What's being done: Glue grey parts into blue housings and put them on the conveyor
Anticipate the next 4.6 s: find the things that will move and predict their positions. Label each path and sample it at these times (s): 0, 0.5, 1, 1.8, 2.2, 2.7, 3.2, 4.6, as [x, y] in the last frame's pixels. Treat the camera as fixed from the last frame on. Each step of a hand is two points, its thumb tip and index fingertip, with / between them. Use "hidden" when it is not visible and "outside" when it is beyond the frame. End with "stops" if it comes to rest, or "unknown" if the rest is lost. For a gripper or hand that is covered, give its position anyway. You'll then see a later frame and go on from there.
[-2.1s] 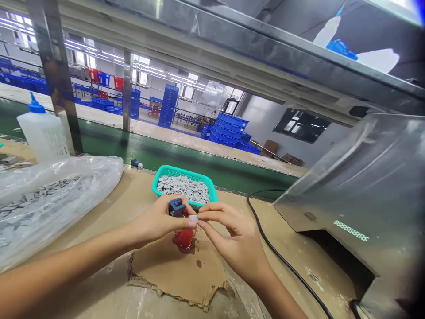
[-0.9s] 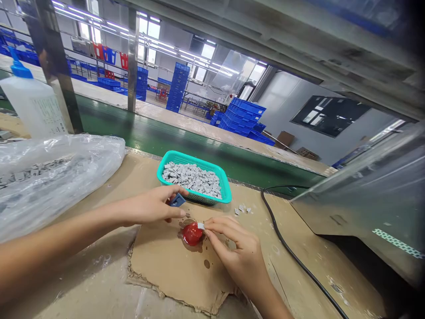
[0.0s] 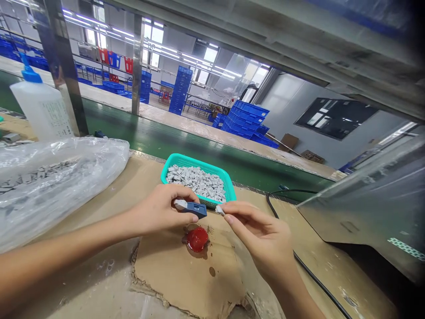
blue housing with grey tip: [193, 209] [195, 211] [203, 195] [175, 139] [165, 150] [151, 143] stops
small grey part: [219, 210] [203, 208] hidden hidden hidden hidden hidden hidden
blue housing with grey tip: [284, 188] [284, 188] [284, 188] [284, 188] [284, 188] [284, 188] hidden [183, 195]
small grey part: hidden hidden hidden hidden hidden hidden [265, 188] [206, 233]
left hand: [196, 217]/[199, 212] [200, 219]/[198, 215] [198, 187]/[203, 186] [175, 143]/[173, 142] [164, 152]/[165, 139] [173, 141]/[175, 130] unknown
right hand: [227, 216]/[221, 213] [211, 211]/[205, 212] [202, 201]/[199, 196] [221, 194]/[209, 190] [224, 191]/[218, 188] [242, 180]/[236, 177] [265, 188]/[261, 180] [213, 236]/[206, 242]

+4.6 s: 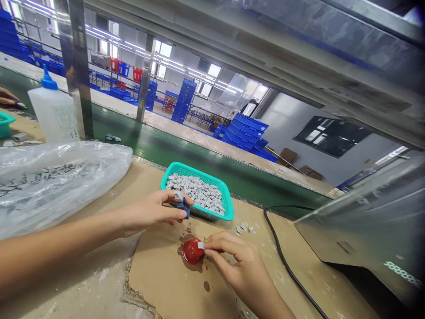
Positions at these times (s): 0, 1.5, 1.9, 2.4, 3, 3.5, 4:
blue housing with grey tip: [182, 205] [194, 229] [195, 229] [198, 225] [209, 240] [208, 238] [209, 246]
small grey part: [201, 245] [207, 227] [204, 230] [205, 227] [218, 244] [218, 242] [227, 253]
left hand: [189, 214]/[194, 203] [198, 242]/[199, 229] [198, 242]/[200, 228] [204, 235]/[204, 226] [214, 251]/[217, 246] [218, 251]/[223, 241] [219, 265]/[207, 240]
right hand: [209, 248]/[201, 253] [217, 235]/[209, 233] [213, 238]/[206, 235] [216, 242]/[208, 229] [215, 243]/[213, 228] [218, 247]/[221, 230] [232, 230]/[223, 231]

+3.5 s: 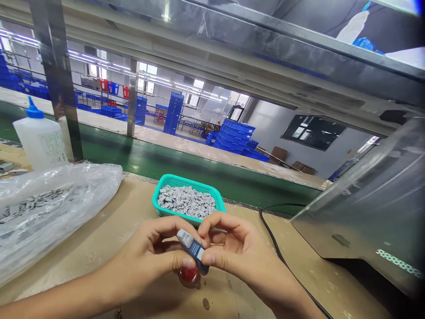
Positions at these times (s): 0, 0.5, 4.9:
blue housing with grey tip: [194, 250] [194, 259] hidden
small grey part: [201, 253] [208, 263] hidden
left hand: [201, 263]/[205, 251] [202, 277]/[189, 253] [255, 161]/[240, 151]
right hand: [200, 258]/[204, 241] [211, 239]/[204, 241] unknown

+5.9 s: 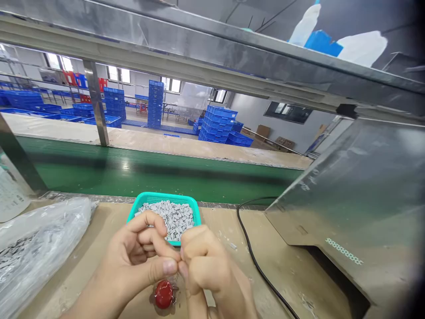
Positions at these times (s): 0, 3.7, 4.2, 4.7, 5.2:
left hand: [181, 263]/[163, 241] [170, 276]/[151, 266] [165, 286]/[152, 270] [166, 240]/[156, 244] [164, 211]/[170, 210]
right hand: [188, 265]/[190, 296] [176, 300]/outside unknown

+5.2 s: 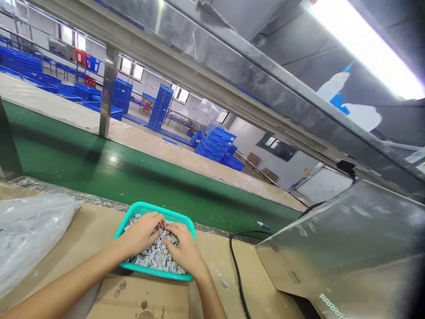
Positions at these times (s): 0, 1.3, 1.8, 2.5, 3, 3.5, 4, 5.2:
small grey part: hidden hidden hidden [168, 234] outside outside outside outside
left hand: [158, 231]/[164, 230] [170, 225]/[175, 224] [175, 226]/[173, 223] [170, 236]/[165, 234] [150, 257]/[150, 260] [138, 236]/[138, 235] [137, 236]/[138, 235] [214, 212]/[212, 208]
right hand: [166, 243]/[161, 231] [175, 226]/[176, 231] unknown

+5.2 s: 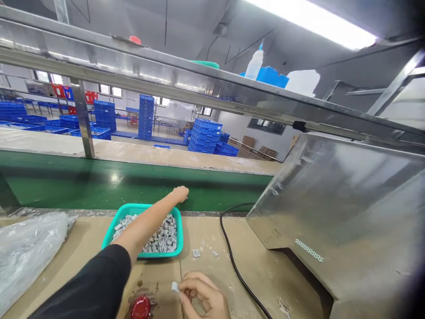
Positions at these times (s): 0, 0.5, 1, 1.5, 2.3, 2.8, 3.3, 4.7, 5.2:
blue housing with grey tip: hidden [95, 247] [82, 259] [72, 278] [44, 252] [91, 204] [108, 194] [96, 188] [96, 188]
small grey part: [175, 287] [152, 290] [140, 302] [138, 264] [129, 245] hidden hidden hidden hidden
left hand: [196, 195]/[195, 192] [138, 241]/[147, 224] [132, 250]/[139, 246] [129, 273]/[138, 265] [125, 245]/[132, 234] [109, 196]/[118, 198] [119, 199]/[111, 187] [119, 203]/[119, 199] [119, 204]/[119, 198]
right hand: [182, 292]/[177, 290] [158, 297]/[153, 297] [149, 303]/[140, 308] [146, 268]/[141, 269] [137, 256]/[124, 248] [170, 219]/[174, 205] [166, 222]/[157, 217] [161, 225]/[156, 229] [162, 225]/[156, 229]

